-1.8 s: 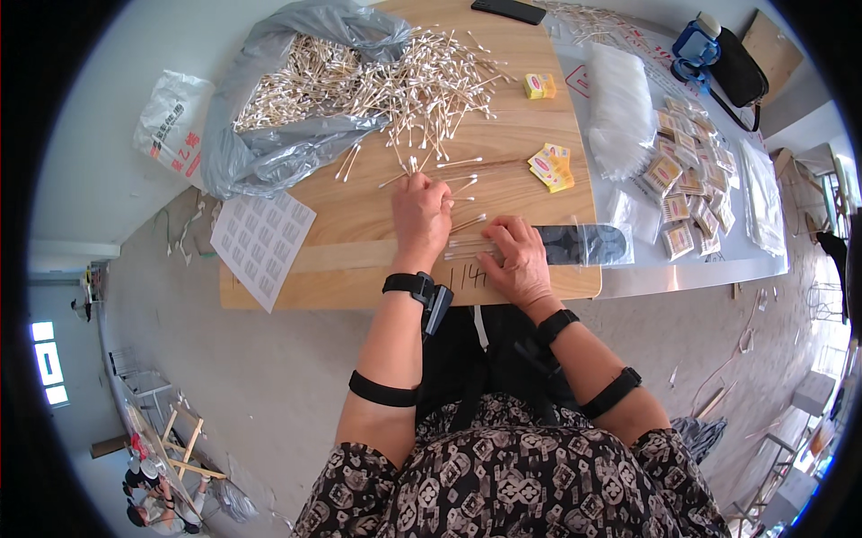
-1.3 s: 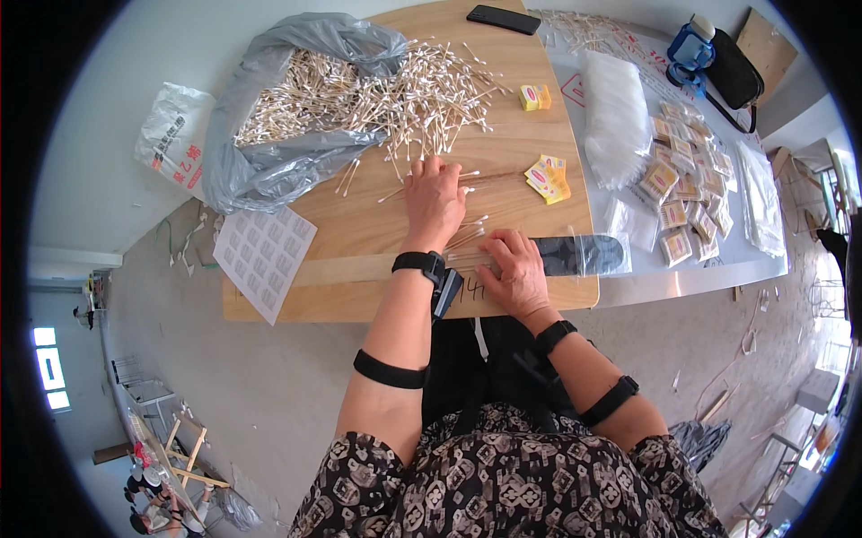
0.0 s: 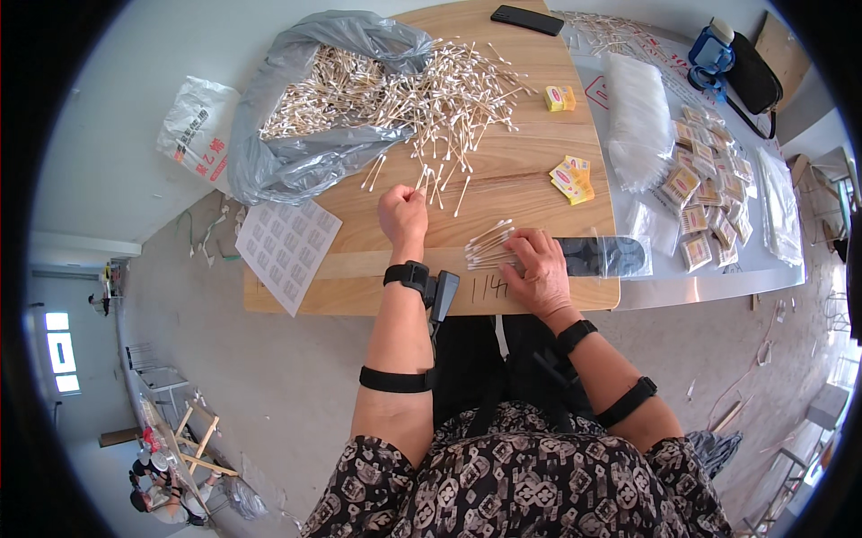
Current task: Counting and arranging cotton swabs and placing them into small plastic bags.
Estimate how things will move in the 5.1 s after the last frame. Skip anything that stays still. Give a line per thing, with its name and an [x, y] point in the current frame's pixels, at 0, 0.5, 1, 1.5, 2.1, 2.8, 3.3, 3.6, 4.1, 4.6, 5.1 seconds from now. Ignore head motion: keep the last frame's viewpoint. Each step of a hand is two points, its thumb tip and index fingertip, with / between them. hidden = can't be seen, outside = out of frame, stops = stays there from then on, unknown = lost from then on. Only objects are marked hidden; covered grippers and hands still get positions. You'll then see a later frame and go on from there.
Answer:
bunch of cotton swabs: hidden [492, 247] [498, 241] [498, 236] [499, 237] [492, 244] [494, 240] [496, 244] [514, 244] [515, 250] [522, 255]
left hand: [422, 189]/[417, 195] [478, 212]/[469, 214] [479, 217]/[482, 213] [513, 255]/[490, 210] [516, 256]/[494, 210] [482, 208]/[486, 199] [478, 208]/[484, 208] [474, 228]/[470, 208] [492, 224]/[484, 198] [523, 268]/[504, 224] [531, 284]/[511, 235]

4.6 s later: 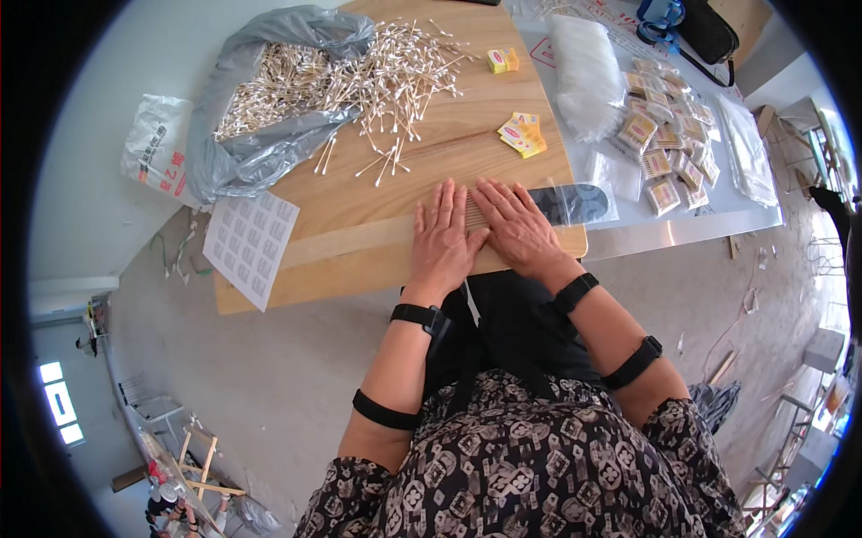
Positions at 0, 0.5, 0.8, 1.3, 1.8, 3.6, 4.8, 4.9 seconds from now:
bunch of cotton swabs: [473, 213] [483, 217] [515, 209] [539, 208] [552, 206] [572, 206] [578, 203] [579, 204]
small clear plastic bag: [589, 203] [589, 203] [581, 199] [582, 199] [585, 200] [571, 207] stops
yellow label card: [517, 134] [517, 134] [517, 134] [517, 134] [517, 134] [511, 132] [571, 206] [572, 206]
left hand: [484, 230]/[458, 188] [493, 244]/[467, 198] [515, 245]/[496, 197] [540, 246]/[521, 197] [547, 248]/[532, 195] [493, 140]/[476, 133] [547, 196]/[543, 197] [549, 197]/[544, 197]
right hand: [487, 231]/[477, 191] [490, 242]/[486, 197] [558, 218]/[571, 208] [561, 214]/[566, 214] [564, 210]/[570, 214] [580, 207]/[575, 221] stops

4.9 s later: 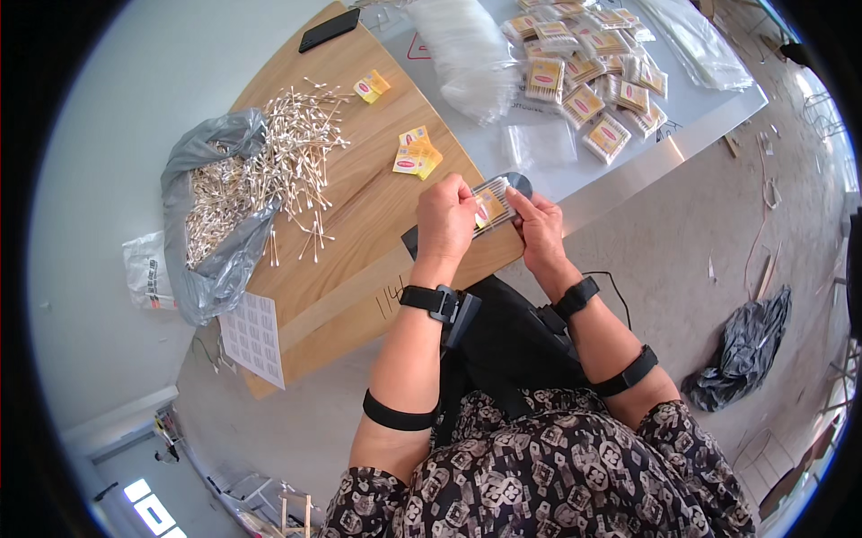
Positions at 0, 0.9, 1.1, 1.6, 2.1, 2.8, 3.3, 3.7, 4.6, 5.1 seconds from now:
bunch of cotton swabs: hidden hidden hidden hidden [331, 226] [361, 246] [363, 246] [370, 246] [386, 266] [391, 261]
left hand: [474, 200]/[469, 203] [498, 243]/[455, 201] [485, 236]/[441, 199] [333, 228]/[300, 234] [329, 241]/[323, 238] [351, 257]/[343, 250] [370, 259]/[345, 250] [378, 260]/[358, 248] [354, 228]/[342, 228] [336, 205]/[329, 209]
right hand: [509, 188]/[509, 206] [505, 177]/[501, 184] [522, 176]/[518, 188] [525, 204]/[529, 212] [451, 261]/[457, 261] [424, 259]/[431, 256] [422, 258]/[430, 257] unknown

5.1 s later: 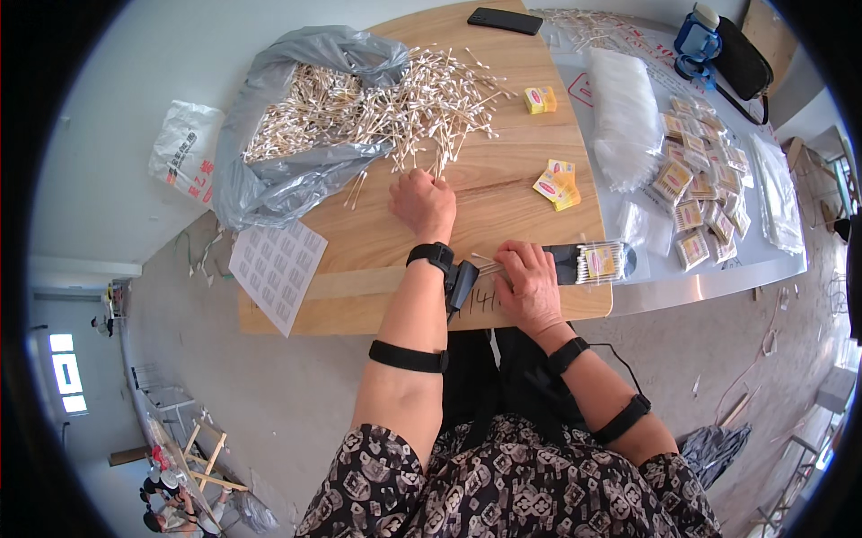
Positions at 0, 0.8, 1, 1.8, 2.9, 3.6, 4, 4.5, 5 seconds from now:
bunch of cotton swabs: [485, 265] [480, 255] [483, 254] [475, 250] [476, 248] [489, 255] [489, 244] [488, 252] [500, 251]
left hand: [438, 182]/[428, 182] [447, 176]/[430, 173] [443, 173]/[427, 175] [423, 195]/[413, 197] [425, 188]/[418, 189] [476, 251]/[479, 243] [499, 266]/[475, 223] [484, 264]/[462, 223] [487, 234]/[456, 203]
right hand: [501, 278]/[502, 261] [501, 277]/[501, 261] [502, 278]/[500, 262] [499, 277]/[499, 261] [500, 277]/[500, 262] [503, 270]/[502, 257] [523, 265]/[521, 250] [517, 232]/[514, 214] [524, 217]/[516, 203]

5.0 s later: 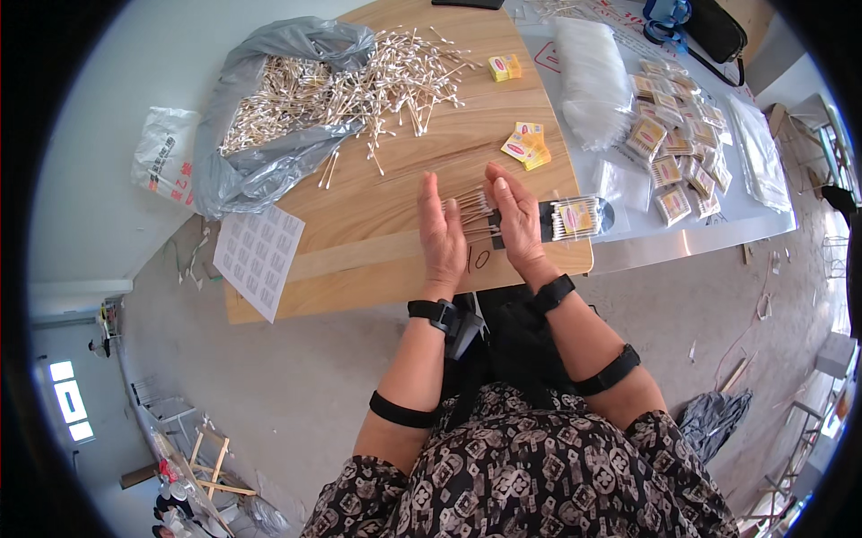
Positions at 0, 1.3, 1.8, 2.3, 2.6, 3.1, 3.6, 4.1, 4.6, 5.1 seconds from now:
bunch of cotton swabs: [474, 215] [479, 221] [476, 222] [478, 222] [477, 222] [481, 221] [485, 219] [491, 227] [482, 220] [486, 220]
left hand: [459, 199]/[428, 172] [453, 203]/[431, 178] [476, 244]/[460, 205] unknown
right hand: [496, 179]/[488, 168] [500, 186]/[494, 173] [488, 218]/[491, 218] [488, 209]/[493, 210] [486, 211]/[492, 209] [489, 206]/[494, 208] [508, 206]/[506, 199] [521, 213]/[520, 199] [514, 190]/[507, 173] [505, 213]/[506, 205]

